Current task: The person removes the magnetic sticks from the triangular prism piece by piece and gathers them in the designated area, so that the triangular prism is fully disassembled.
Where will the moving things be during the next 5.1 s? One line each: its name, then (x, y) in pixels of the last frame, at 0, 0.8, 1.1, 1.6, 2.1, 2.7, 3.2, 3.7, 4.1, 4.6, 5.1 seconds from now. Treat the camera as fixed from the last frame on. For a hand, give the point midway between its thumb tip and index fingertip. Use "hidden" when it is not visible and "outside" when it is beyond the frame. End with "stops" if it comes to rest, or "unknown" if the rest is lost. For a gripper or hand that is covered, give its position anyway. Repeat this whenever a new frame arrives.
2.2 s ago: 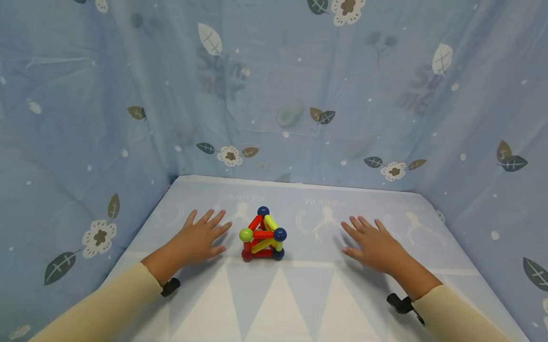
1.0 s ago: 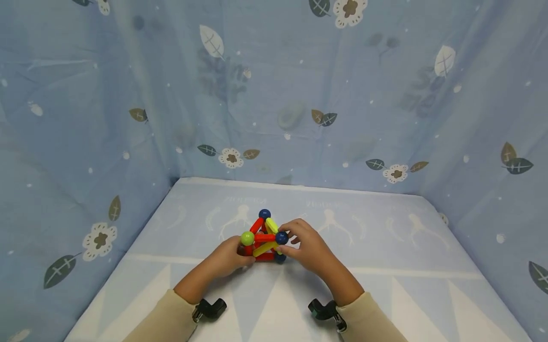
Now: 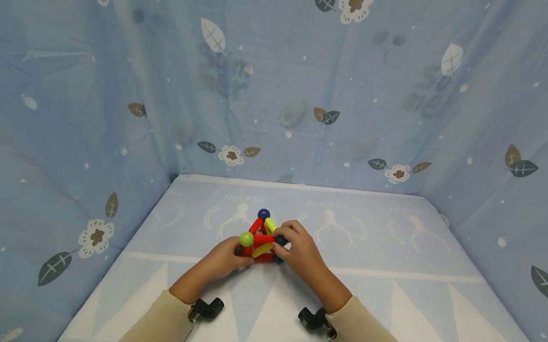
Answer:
dark blue magnetic ball: (281, 239) (283, 238) (284, 236) (297, 227) (310, 223) stops
right hand: (269, 242) (271, 239) (273, 236) (289, 226) (304, 221) (306, 222) (308, 221) (312, 217) (289, 238) (274, 251) (275, 250)

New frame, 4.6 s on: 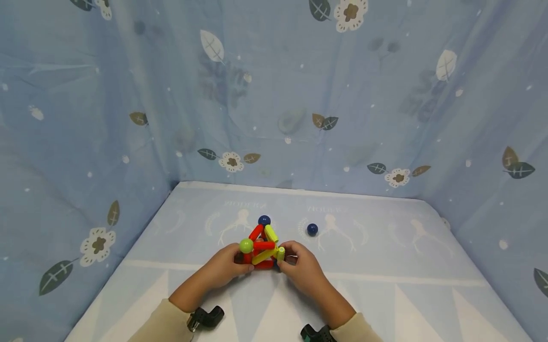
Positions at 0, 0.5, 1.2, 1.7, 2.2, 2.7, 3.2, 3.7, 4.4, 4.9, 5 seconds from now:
short lime-green magnetic stick: (281, 253) (281, 252) (281, 252) (281, 251) (285, 247) (294, 244) (326, 231) (337, 228) stops
right hand: (275, 256) (276, 255) (275, 254) (275, 253) (279, 250) (290, 246) (323, 233) (334, 229) (335, 231) (337, 229) (338, 227)

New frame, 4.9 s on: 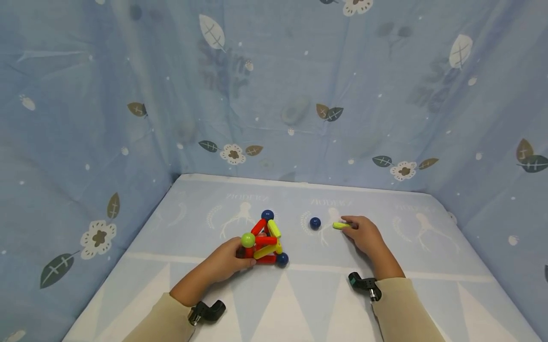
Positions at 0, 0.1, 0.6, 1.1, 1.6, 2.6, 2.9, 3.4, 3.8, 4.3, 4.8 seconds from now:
long yellow magnetic stick: (266, 251) (266, 251) (266, 251) (266, 251) (266, 251) (271, 254) (273, 253) (302, 240) (330, 231) (357, 228) (379, 228)
right hand: (340, 223) (342, 222) (327, 222) (293, 233) (277, 244) (278, 254) (280, 254) (309, 241) (338, 231) (365, 226) (387, 229)

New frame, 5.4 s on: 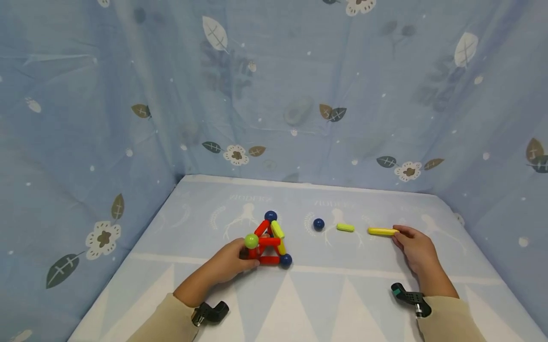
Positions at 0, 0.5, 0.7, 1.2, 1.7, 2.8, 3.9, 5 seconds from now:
long yellow magnetic stick: (282, 246) (282, 246) (282, 246) (282, 246) (282, 246) (282, 246) (281, 245) (287, 228)
right hand: (394, 231) (394, 233) (394, 233) (396, 231) (393, 223) (289, 241) (277, 246) (292, 232)

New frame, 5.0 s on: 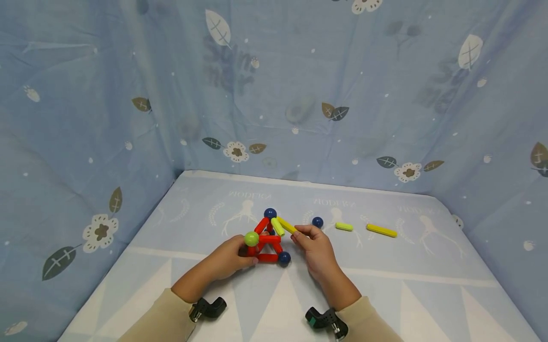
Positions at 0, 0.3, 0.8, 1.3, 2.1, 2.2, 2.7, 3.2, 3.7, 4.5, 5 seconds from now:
long yellow magnetic stick: (287, 226) (287, 227) (289, 233) (306, 233) (348, 231) (355, 231) (371, 237) (379, 237) (383, 234) stops
right hand: (292, 230) (289, 233) (291, 234) (312, 232) (356, 229) (363, 231) (379, 235) (388, 235) (394, 234) (397, 236) (399, 235)

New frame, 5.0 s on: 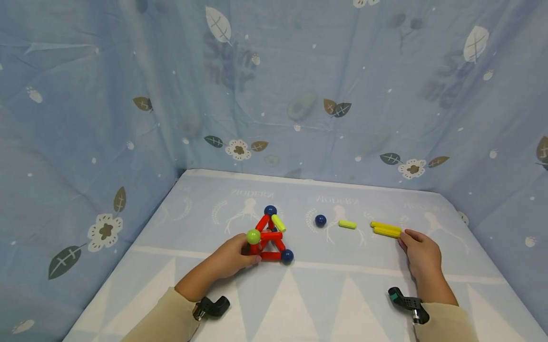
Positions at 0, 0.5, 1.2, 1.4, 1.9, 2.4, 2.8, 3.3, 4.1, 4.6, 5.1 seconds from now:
short red magnetic stick: (271, 237) (271, 237) (271, 237) (271, 237) (271, 237) (271, 237) (272, 236) (270, 239) (266, 247) (278, 244) (307, 239)
right hand: (403, 232) (404, 228) (348, 228) (335, 232) (303, 237) (280, 233) (275, 236) (271, 239) (268, 248) (279, 243) (306, 239)

